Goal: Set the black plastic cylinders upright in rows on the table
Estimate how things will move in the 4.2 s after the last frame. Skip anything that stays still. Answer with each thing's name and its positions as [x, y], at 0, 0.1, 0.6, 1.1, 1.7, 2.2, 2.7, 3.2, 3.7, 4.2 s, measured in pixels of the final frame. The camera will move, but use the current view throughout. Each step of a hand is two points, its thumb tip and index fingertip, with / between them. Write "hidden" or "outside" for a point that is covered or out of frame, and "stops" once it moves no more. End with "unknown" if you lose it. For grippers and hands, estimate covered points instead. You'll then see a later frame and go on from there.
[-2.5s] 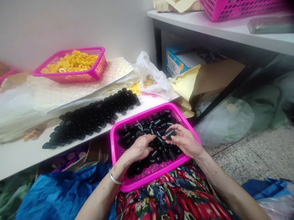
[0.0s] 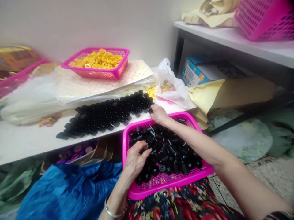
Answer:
black plastic cylinder: hidden hidden hidden [183, 141] [179, 141] [201, 145] outside [234, 149] [219, 145] [217, 150]
left hand: [151, 149]/[150, 147] [149, 148]/[149, 146] [142, 138]/[144, 136] [151, 149]/[156, 149] [162, 150]/[163, 135] [183, 140]/[184, 140] [221, 189]/[230, 187] [152, 136]/[153, 139] [162, 138]/[165, 140] [159, 135]/[159, 138]
right hand: [153, 114]/[150, 111] [153, 113]/[150, 110] [161, 141]/[156, 137] [183, 147]/[179, 140] [179, 150]/[177, 140] [201, 153]/[196, 142] outside [230, 154]/[233, 144] [217, 153]/[218, 141] [216, 157]/[216, 146]

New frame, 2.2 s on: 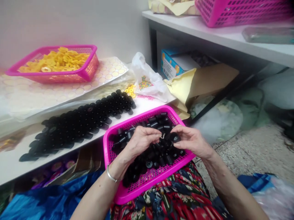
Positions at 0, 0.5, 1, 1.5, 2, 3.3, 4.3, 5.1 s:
black plastic cylinder: [175, 137] [262, 137] [206, 133] [192, 133] [192, 138] [208, 140] [183, 142] [184, 143]
left hand: [160, 135]/[161, 135] [198, 172]/[206, 168] [134, 136]/[135, 139] [144, 137]/[147, 138] [142, 134]/[142, 137] [174, 160]/[168, 157] [154, 158]/[156, 156] [160, 161]/[161, 160]
right hand: [174, 145]/[171, 135] [254, 140]/[262, 134] [203, 139]/[205, 129] [191, 140]/[191, 129] [191, 144]/[191, 134] [204, 144]/[206, 137] [181, 148]/[181, 139] [183, 150]/[182, 140]

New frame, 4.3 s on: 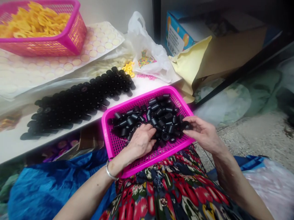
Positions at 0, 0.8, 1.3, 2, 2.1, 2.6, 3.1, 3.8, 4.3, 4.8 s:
black plastic cylinder: [187, 126] [188, 127] [187, 127] [196, 121] [201, 118] [195, 122] [186, 121] [187, 125] [184, 122] hidden
left hand: [155, 140]/[157, 138] [161, 143]/[162, 142] [153, 144]/[157, 148] [160, 135]/[165, 133] [159, 133]/[166, 130] [162, 137]/[164, 136] [162, 137]/[163, 133] [158, 136]/[159, 134] [161, 138]/[164, 132] [147, 131]/[156, 131]
right hand: [184, 132]/[185, 123] [186, 133]/[186, 123] [186, 134]/[185, 124] [192, 128]/[191, 117] [199, 125]/[198, 113] [195, 127]/[193, 115] [188, 126]/[187, 116] [189, 129]/[187, 121] [182, 126]/[183, 119] [159, 126]/[163, 124]

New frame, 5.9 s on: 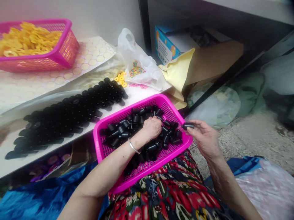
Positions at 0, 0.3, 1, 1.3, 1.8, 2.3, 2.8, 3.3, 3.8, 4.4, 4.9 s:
black plastic cylinder: [188, 126] [184, 126] [168, 128] [172, 127] hidden hidden hidden hidden hidden hidden hidden
black plastic cylinder: hidden hidden [154, 127] [146, 127] hidden hidden hidden hidden hidden hidden hidden
right hand: [187, 129]/[189, 122] [183, 128]/[184, 122] [167, 134]/[168, 125] [170, 132]/[171, 123] [153, 156]/[147, 157] [157, 128]/[154, 129] [143, 156]/[141, 159] [154, 130]/[149, 131] [153, 139]/[152, 140] [142, 151]/[141, 139] [143, 149]/[140, 141]

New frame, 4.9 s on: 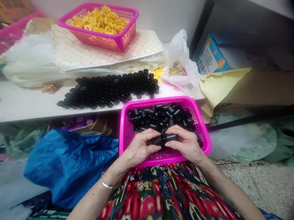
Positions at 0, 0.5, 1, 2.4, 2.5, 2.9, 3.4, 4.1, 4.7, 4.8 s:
black plastic cylinder: [165, 139] [163, 142] [164, 141] [118, 107] [118, 107] [118, 104] [119, 104] [121, 102] stops
left hand: [161, 149]/[165, 139] [161, 150]/[165, 143] [165, 149]/[169, 141] [121, 110]/[117, 105] [121, 109]/[117, 105] [123, 105]/[118, 102] [123, 105]/[120, 104] [144, 140]/[149, 142] [143, 139]/[145, 138] [145, 138]/[144, 140]
right hand: [167, 144]/[166, 136] [165, 145]/[164, 136] [166, 147]/[164, 133] [168, 137]/[168, 134] [168, 138]/[168, 135] [171, 135]/[170, 133] [165, 137]/[173, 125] [172, 134]/[172, 135] [178, 136]/[173, 134] [176, 136]/[173, 137]

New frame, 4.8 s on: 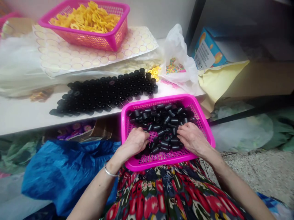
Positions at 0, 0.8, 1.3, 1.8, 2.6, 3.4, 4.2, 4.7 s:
black plastic cylinder: hidden hidden hidden hidden hidden hidden [165, 119] [175, 121]
left hand: [148, 140]/[147, 142] [159, 150]/[159, 143] [161, 143]/[162, 140] [158, 146]/[162, 138] [145, 137]/[150, 130] [145, 124]/[148, 119] [153, 120]/[158, 119] [161, 122]/[162, 118]
right hand: [180, 135]/[177, 136] [176, 136]/[171, 134] [174, 138]/[170, 129] [172, 140]/[166, 131] [171, 128]/[170, 115] [181, 121]/[176, 124] [166, 123]/[162, 120] [174, 130]/[174, 119]

